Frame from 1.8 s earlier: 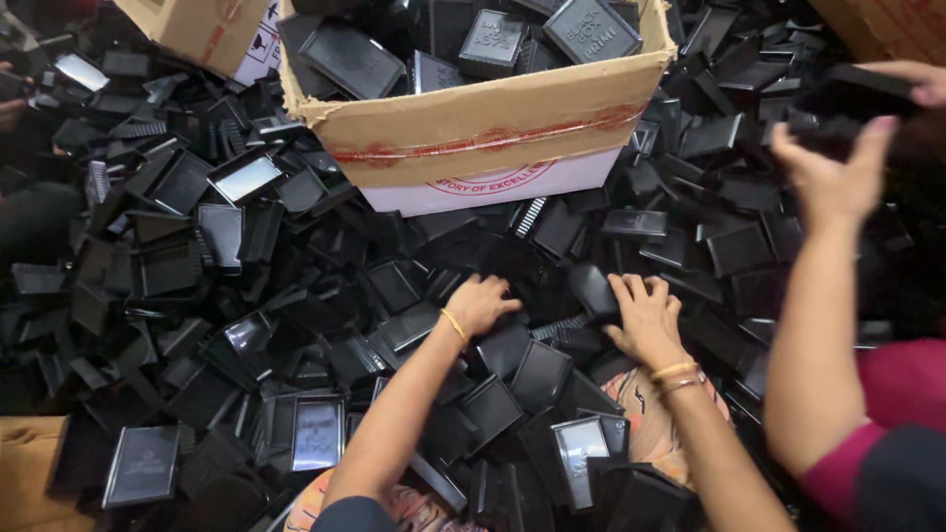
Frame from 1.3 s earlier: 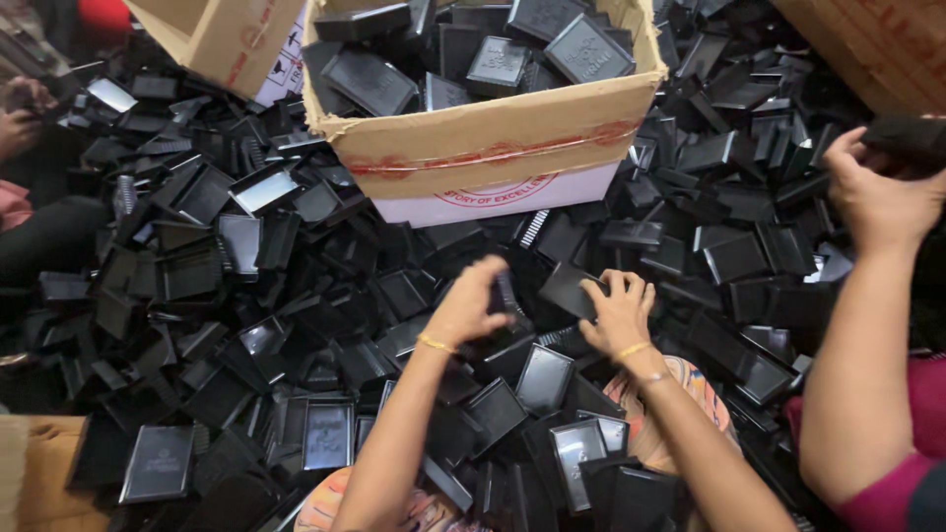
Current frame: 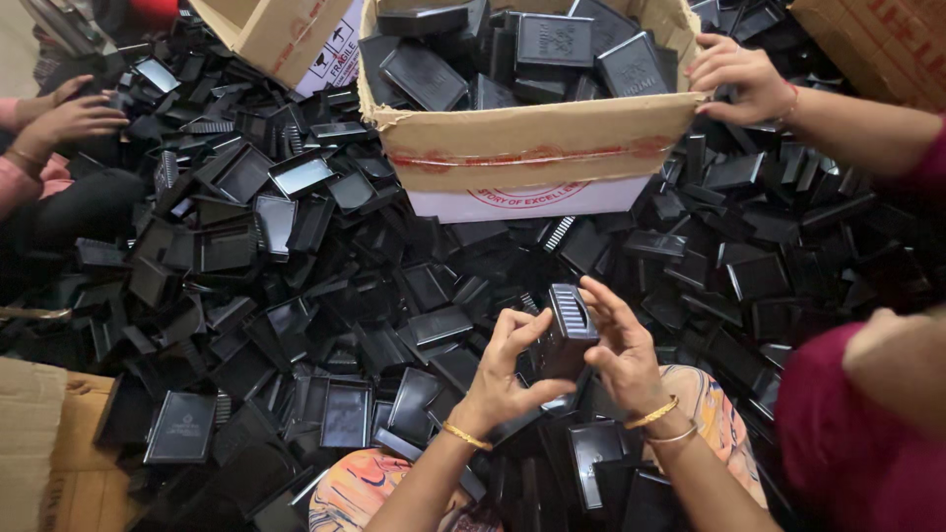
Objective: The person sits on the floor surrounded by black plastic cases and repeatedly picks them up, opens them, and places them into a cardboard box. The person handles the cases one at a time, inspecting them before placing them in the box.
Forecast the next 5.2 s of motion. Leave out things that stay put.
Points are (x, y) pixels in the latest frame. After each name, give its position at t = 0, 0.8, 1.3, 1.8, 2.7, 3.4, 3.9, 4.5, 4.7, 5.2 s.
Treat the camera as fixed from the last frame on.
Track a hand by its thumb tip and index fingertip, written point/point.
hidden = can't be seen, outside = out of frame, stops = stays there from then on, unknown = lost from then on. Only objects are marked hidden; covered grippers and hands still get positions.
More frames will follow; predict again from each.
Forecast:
black ribbed case half: (562, 332) (618, 197) (560, 55) (560, 55) (560, 55) (560, 55) (560, 55) (560, 55) (560, 55) hidden
black plastic case half: (576, 328) (622, 189) (560, 48) (560, 48) (560, 48) (560, 48) (560, 48) (560, 48) (560, 48) hidden
black plastic case half: hidden hidden hidden (430, 331) (409, 295) (505, 317) (507, 324) (530, 331) (538, 336) (540, 333)
black ribbed case half: hidden hidden hidden hidden hidden (566, 337) (564, 306) (547, 339) (551, 332) (546, 345)
left hand: (571, 394)/(550, 312) (550, 227)/(582, 190) (482, 343)/(473, 286) (435, 334)/(425, 327) (424, 307)/(395, 293) (516, 351)/(495, 309) (515, 355)/(489, 304) (539, 355)/(510, 313) (547, 373)/(524, 325) (544, 392)/(521, 338)
right hand: (583, 355)/(587, 281) (624, 327)/(643, 268) outside/(608, 461) (556, 380)/(560, 360) (588, 351)/(573, 335) (580, 323)/(572, 315) (551, 353)/(549, 327) (576, 328)/(546, 303) (576, 334)/(565, 295) (575, 330)/(570, 291)

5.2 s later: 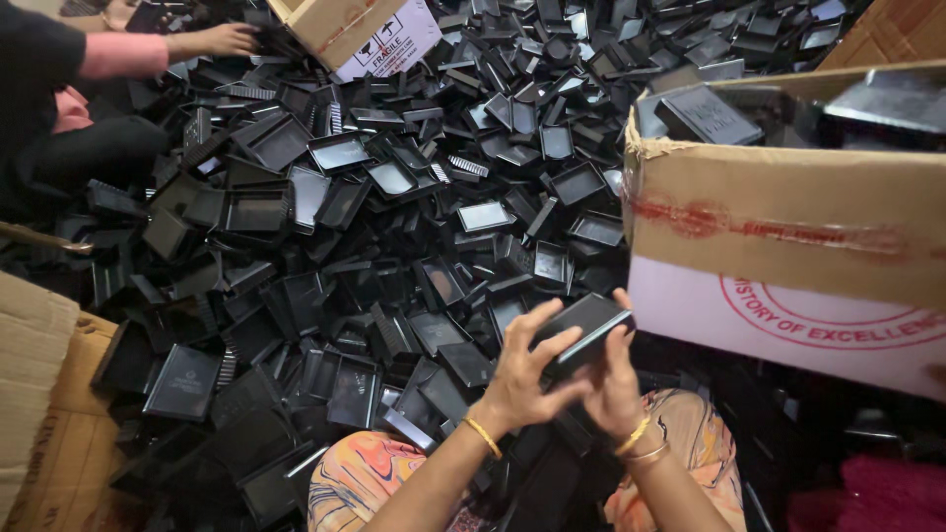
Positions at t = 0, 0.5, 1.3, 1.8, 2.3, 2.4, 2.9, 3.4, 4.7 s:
open cardboard box with red tape: (798, 222) hidden hidden hidden hidden hidden hidden hidden (586, 137)
black plastic case half: hidden (457, 318) (501, 322) (535, 351) (560, 339) (562, 346) (575, 324) (614, 338) hidden
black plastic case half: hidden hidden (545, 394) (592, 363) (585, 336) (583, 343) (577, 333) (615, 345) hidden
left hand: (581, 387)/(571, 331) (450, 323)/(442, 304) (494, 316)/(497, 301) (524, 337)/(530, 327) (573, 379)/(565, 330) (577, 387)/(574, 337) (553, 345)/(541, 313) (482, 311)/(464, 292) (469, 297)/(467, 291)
right hand: (614, 333)/(608, 298) (550, 379)/(559, 332) (563, 424)/(557, 380) (601, 380)/(603, 321) (581, 371)/(596, 310) (575, 383)/(588, 315) (593, 348)/(611, 308) (657, 333)/(634, 319) (565, 207)/(567, 157)

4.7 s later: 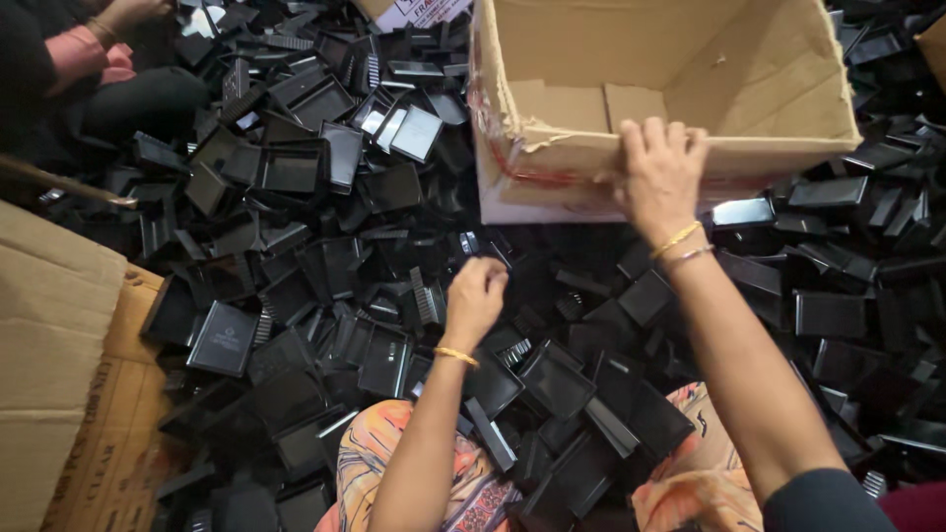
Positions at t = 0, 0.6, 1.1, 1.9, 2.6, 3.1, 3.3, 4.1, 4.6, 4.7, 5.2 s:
black plastic case half: hidden (528, 302) (573, 301) (596, 302) (616, 96) hidden hidden hidden hidden hidden hidden
black ribbed case half: hidden (572, 296) (614, 310) (597, 293) (615, 100) hidden hidden hidden hidden hidden hidden
black plastic case half: hidden hidden hidden hidden hidden (553, 275) (544, 276) (593, 352) (664, 163) (651, 59) hidden
black ribbed case half: hidden hidden hidden hidden (525, 421) (525, 421) (525, 407) (605, 365) (671, 170) (656, 65) hidden
left hand: (504, 275)/(502, 268) (526, 335)/(516, 298) (565, 343)/(576, 288) (574, 323)/(573, 289) (578, 274)/(568, 250) (554, 285)/(540, 256) (539, 275)/(523, 258) (580, 415)/(587, 355) (582, 224)/(610, 182) (590, 195)/(612, 154) (574, 319)/(552, 293)
right hand: (618, 183)/(626, 126) (571, 316)/(567, 299) (603, 340)/(634, 261) (626, 304)/(628, 270) (528, 469)/(536, 399) (546, 498)/(511, 394) (528, 454)/(521, 381) (606, 381)/(627, 302) (616, 358)/(643, 328) (597, 394)/(622, 370) (575, 481)/(589, 442)

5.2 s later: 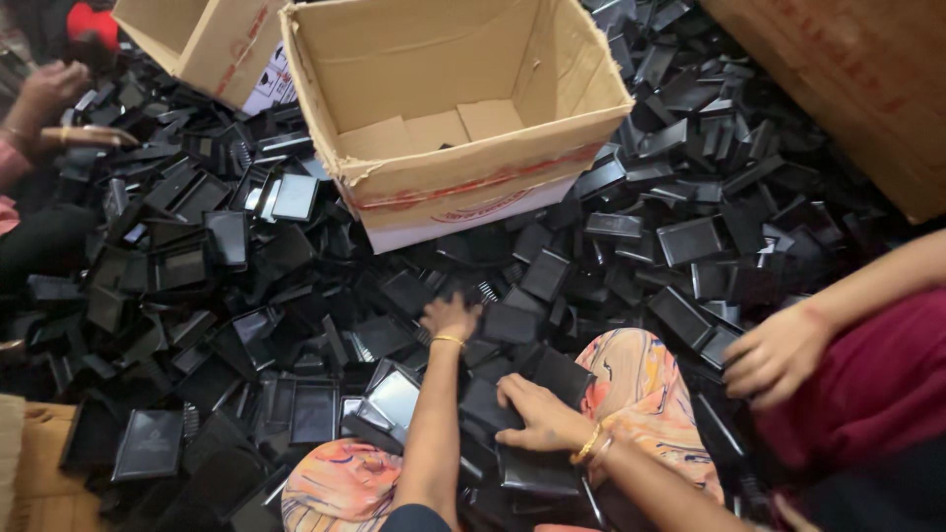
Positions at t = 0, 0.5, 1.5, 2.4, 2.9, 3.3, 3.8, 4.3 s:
black plastic case half: hidden (512, 390) (544, 442) (573, 241) hidden hidden hidden hidden
black plastic case half: (491, 405) (575, 371) (569, 431) (580, 246) hidden hidden hidden hidden
left hand: (481, 306)/(458, 290) (501, 412)/(504, 384) (570, 500)/(553, 428) (511, 287)/(545, 266) (529, 396)/(536, 376) (507, 369)/(510, 351) (499, 355)/(502, 340) (498, 360)/(501, 342)
right hand: (503, 441)/(507, 403) (573, 418)/(566, 331) (558, 472)/(560, 380) (666, 420)/(689, 377) (697, 467)/(686, 440) (724, 453)/(699, 410) (602, 331)/(585, 305) (746, 382)/(713, 356)

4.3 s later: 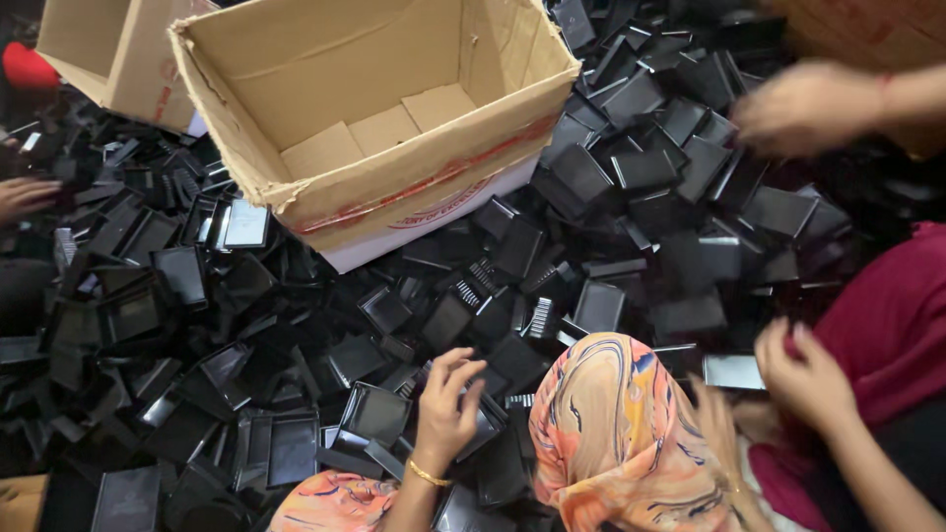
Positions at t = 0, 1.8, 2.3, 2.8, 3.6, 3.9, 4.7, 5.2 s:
black plastic case half: hidden hidden hidden hidden (503, 424) (524, 405) (578, 355) (520, 355)
black plastic case half: hidden hidden hidden hidden hidden (464, 223) (466, 245) (500, 376)
right hand: (766, 363)/(726, 338) (659, 422)/(658, 402) (622, 333)/(595, 336) (468, 192)/(452, 187) (511, 477)/(486, 411) (538, 447)/(522, 391) (583, 376)/(592, 315) (525, 403)/(518, 311)

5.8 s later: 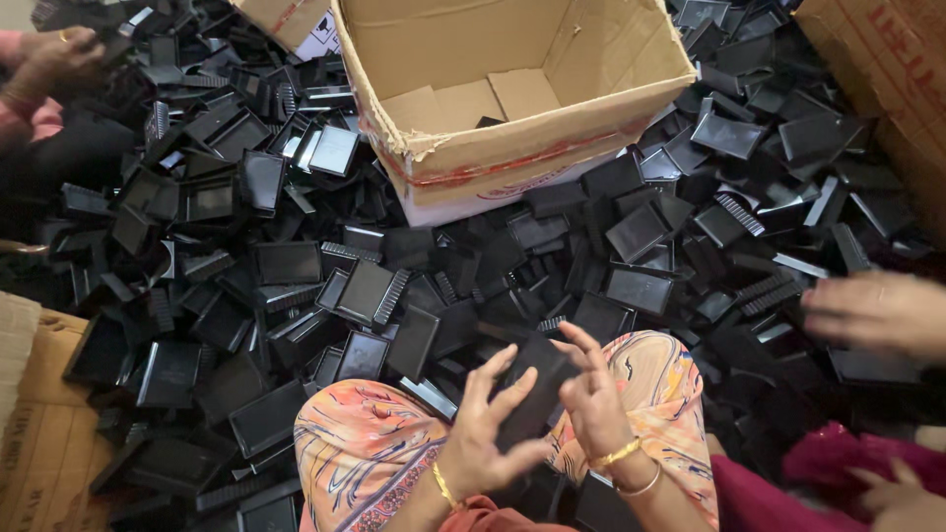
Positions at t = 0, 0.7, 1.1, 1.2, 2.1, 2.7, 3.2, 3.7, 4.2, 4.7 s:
black plastic case half: (541, 387) (429, 13) (453, 126) hidden hidden hidden hidden hidden hidden hidden
black plastic case half: (529, 390) (430, 10) (453, 123) hidden hidden hidden hidden hidden hidden hidden
black plastic case half: hidden hidden (514, 346) (521, 355) (539, 382) (532, 379) (540, 402) (541, 414) (546, 388) (541, 220)
black ribbed case half: hidden hidden (456, 242) (456, 243) (520, 380) (515, 386) (516, 406) (518, 418) (535, 383) (537, 214)
left hand: (542, 450)/(528, 381) (473, 198)/(471, 181) (465, 291)/(471, 254) (460, 289)/(476, 247) (527, 419)/(512, 350) (537, 419)/(512, 367) (539, 453)/(523, 392) (551, 466)/(528, 409) (529, 436)/(515, 373) (472, 251)/(494, 231)
right hand: (553, 386)/(562, 323) (493, 368)/(498, 338) (526, 377)/(528, 360) (534, 387)/(533, 370) (536, 406)/(535, 341) (537, 413)/(539, 351) (549, 444)/(564, 385) (549, 454)/(561, 389) (572, 372)/(582, 324) (546, 358)/(576, 299)

